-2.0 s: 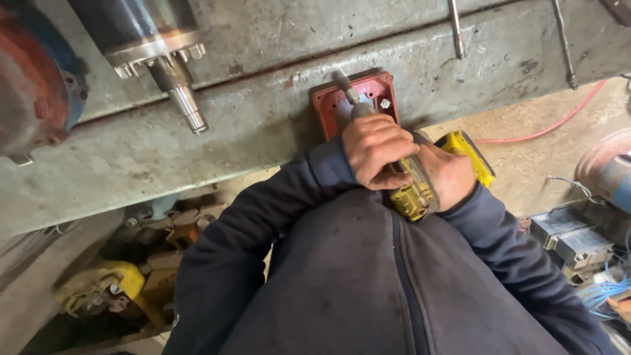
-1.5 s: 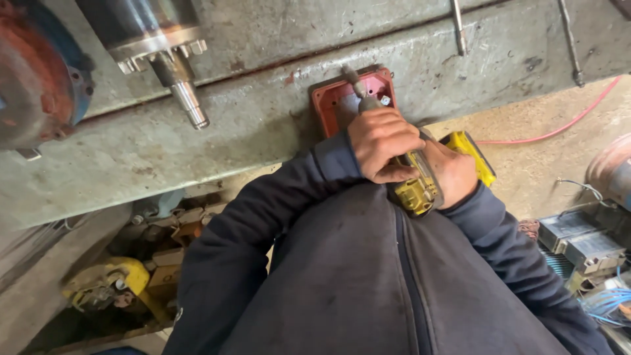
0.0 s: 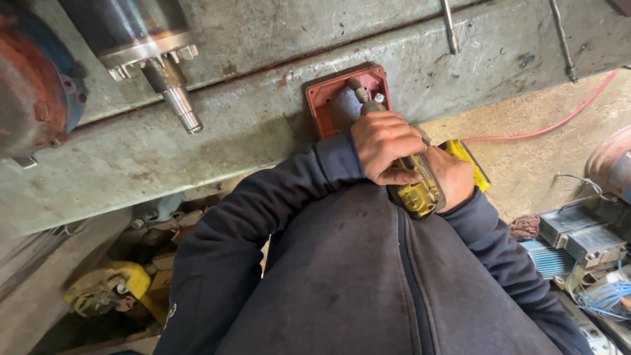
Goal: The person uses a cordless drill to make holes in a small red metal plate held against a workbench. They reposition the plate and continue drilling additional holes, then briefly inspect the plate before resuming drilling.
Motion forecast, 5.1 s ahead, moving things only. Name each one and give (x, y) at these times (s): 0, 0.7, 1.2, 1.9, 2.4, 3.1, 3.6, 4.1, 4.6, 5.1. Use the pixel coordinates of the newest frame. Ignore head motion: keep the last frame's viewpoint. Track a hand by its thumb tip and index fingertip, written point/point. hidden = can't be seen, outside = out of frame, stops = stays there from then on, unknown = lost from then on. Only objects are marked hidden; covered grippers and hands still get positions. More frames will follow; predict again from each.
yellow and black cordless drill: (412, 170) (416, 165) (416, 166) (421, 173) (483, 149) (382, 194) (370, 179) (376, 180) (370, 176) (372, 177)
red and blue square metal housing: (347, 103) (347, 103) (347, 103) (347, 103) (335, 111) (314, 119) stops
left hand: (420, 181)/(416, 150) (424, 178)/(422, 149) (424, 176)/(423, 144) (434, 188)/(429, 153) (299, 140)/(307, 132) (386, 219)/(391, 168) (367, 194)/(371, 156) (374, 197)/(375, 161) (367, 186)/(371, 151) (373, 188)/(378, 155)
right hand: (406, 174)/(418, 159) (407, 172)/(421, 156) (408, 170)/(419, 145) (414, 174)/(428, 163) (453, 178)/(462, 142) (381, 194)/(386, 170) (372, 182)/(379, 159) (376, 181)/(388, 167) (370, 179)/(378, 156) (374, 182)/(380, 158)

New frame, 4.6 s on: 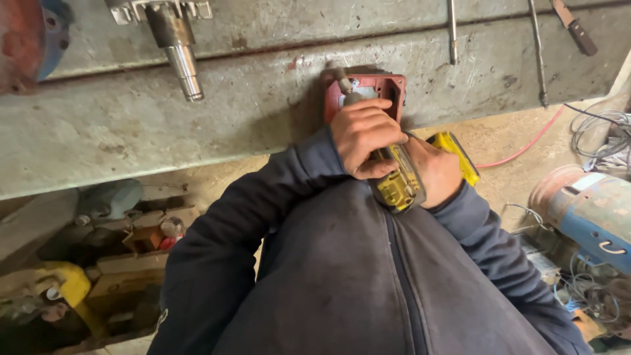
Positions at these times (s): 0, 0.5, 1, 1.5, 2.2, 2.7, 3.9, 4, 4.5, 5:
yellow and black cordless drill: (393, 163) (395, 164) (390, 163) (391, 166) (392, 165) (394, 166) (425, 177) (427, 177) (517, 140) (512, 137)
red and blue square metal housing: (366, 97) (366, 97) (366, 97) (366, 97) (366, 97) (366, 97) (366, 97) (366, 97) (353, 108) (330, 126)
left hand: (397, 169)/(399, 137) (403, 171)/(406, 142) (394, 169)/(396, 141) (394, 174)/(395, 143) (396, 173)/(398, 143) (398, 173)/(402, 144) (431, 186)/(443, 151) (437, 189)/(445, 151) (371, 155)/(367, 125) (357, 164)/(350, 162)
right hand: (389, 168)/(399, 146) (393, 172)/(402, 148) (389, 171)/(395, 142) (387, 173)/(394, 145) (394, 174)/(401, 151) (391, 176)/(404, 157) (415, 182)/(429, 168) (416, 179)/(427, 165) (471, 149)/(488, 130) (464, 142)/(466, 128)

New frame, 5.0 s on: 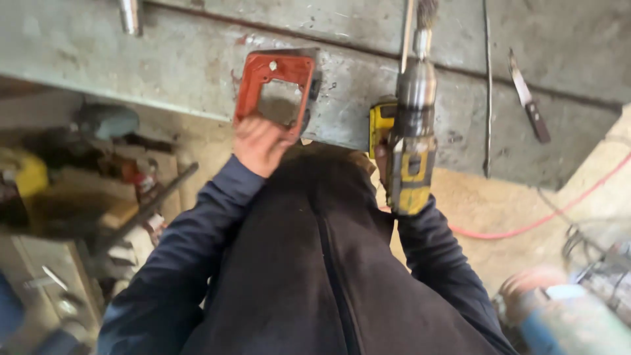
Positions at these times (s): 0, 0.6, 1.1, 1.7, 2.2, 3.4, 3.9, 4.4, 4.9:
yellow and black cordless drill: (413, 143) (413, 92) (316, 152) stops
red and blue square metal housing: (276, 94) (201, 177) (109, 178) (165, 233) (184, 243) (160, 223) (139, 225) (161, 191) outside
left hand: (291, 142)/(284, 137) (153, 194)/(179, 185) (111, 197)/(115, 189) (168, 243)/(160, 235) (163, 252)/(171, 246) (134, 262)/(144, 228) (101, 262)/(109, 233) (145, 226)/(148, 208) (213, 20)/(224, 33)
right hand: (379, 142)/(382, 128) (386, 153)/(407, 135) (164, 164)/(146, 145) (187, 203)/(177, 204) (194, 221)/(193, 202) (184, 186)/(150, 177) (145, 188)/(143, 195) (191, 164)/(160, 151) (282, 22)/(278, 12)

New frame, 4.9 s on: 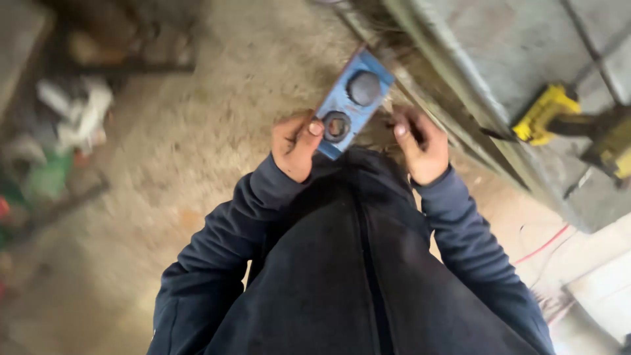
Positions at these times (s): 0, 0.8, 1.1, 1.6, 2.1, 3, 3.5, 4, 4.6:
yellow and black cordless drill: (603, 138) (616, 34) (528, 58) (500, 21) (503, 26) (500, 21) (507, 17) (503, 17) (507, 23)
red and blue square metal housing: (353, 102) (439, 24) outside outside stops
left hand: (318, 122)/(324, 130) outside outside outside outside outside outside outside outside
right hand: (399, 126)/(398, 110) (538, 69)/(571, 49) (490, 86)/(495, 69) (481, 26)/(499, 19) (481, 43)/(493, 34) (480, 44)/(495, 35) (485, 34)/(498, 24) (485, 40)/(499, 29) (484, 43)/(502, 34)

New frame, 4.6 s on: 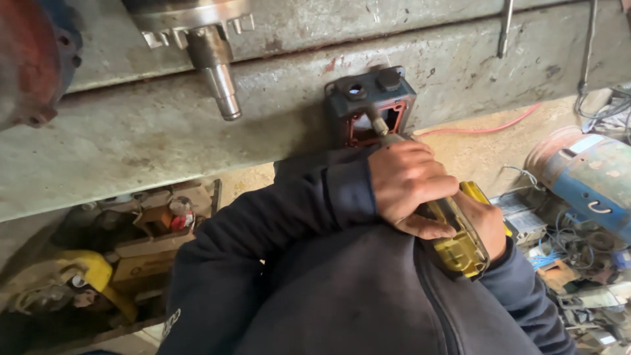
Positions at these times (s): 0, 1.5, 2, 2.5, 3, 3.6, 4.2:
left hand: (449, 235)/(438, 196) (457, 232)/(447, 194) (459, 234)/(449, 194) (462, 236)/(449, 197) (466, 236)/(458, 198) (466, 234)/(455, 198) (469, 231)/(460, 193)

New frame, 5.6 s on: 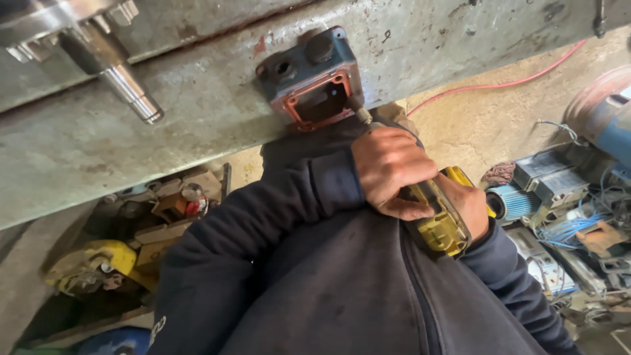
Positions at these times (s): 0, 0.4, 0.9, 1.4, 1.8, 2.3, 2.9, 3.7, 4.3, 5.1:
yellow and black cordless drill: (428, 197) (430, 198) (429, 199) (425, 201) (427, 197) (420, 197) (408, 198) (400, 201) (399, 197) (388, 201)
left hand: (431, 216)/(418, 178) (434, 217)/(424, 177) (433, 221)/(420, 182) (427, 217)/(420, 182) (427, 213)/(417, 180) (418, 217)/(405, 180) (406, 215)/(392, 185) (398, 220)/(386, 186) (393, 218)/(380, 186) (379, 221)/(369, 185)
right hand: (418, 209)/(427, 188) (418, 210)/(422, 184) (420, 208)/(424, 184) (418, 207)/(426, 187) (420, 205)/(422, 186) (418, 206)/(419, 183) (410, 207)/(407, 184) (401, 208)/(405, 187) (400, 206)/(400, 187) (387, 205)/(387, 183)

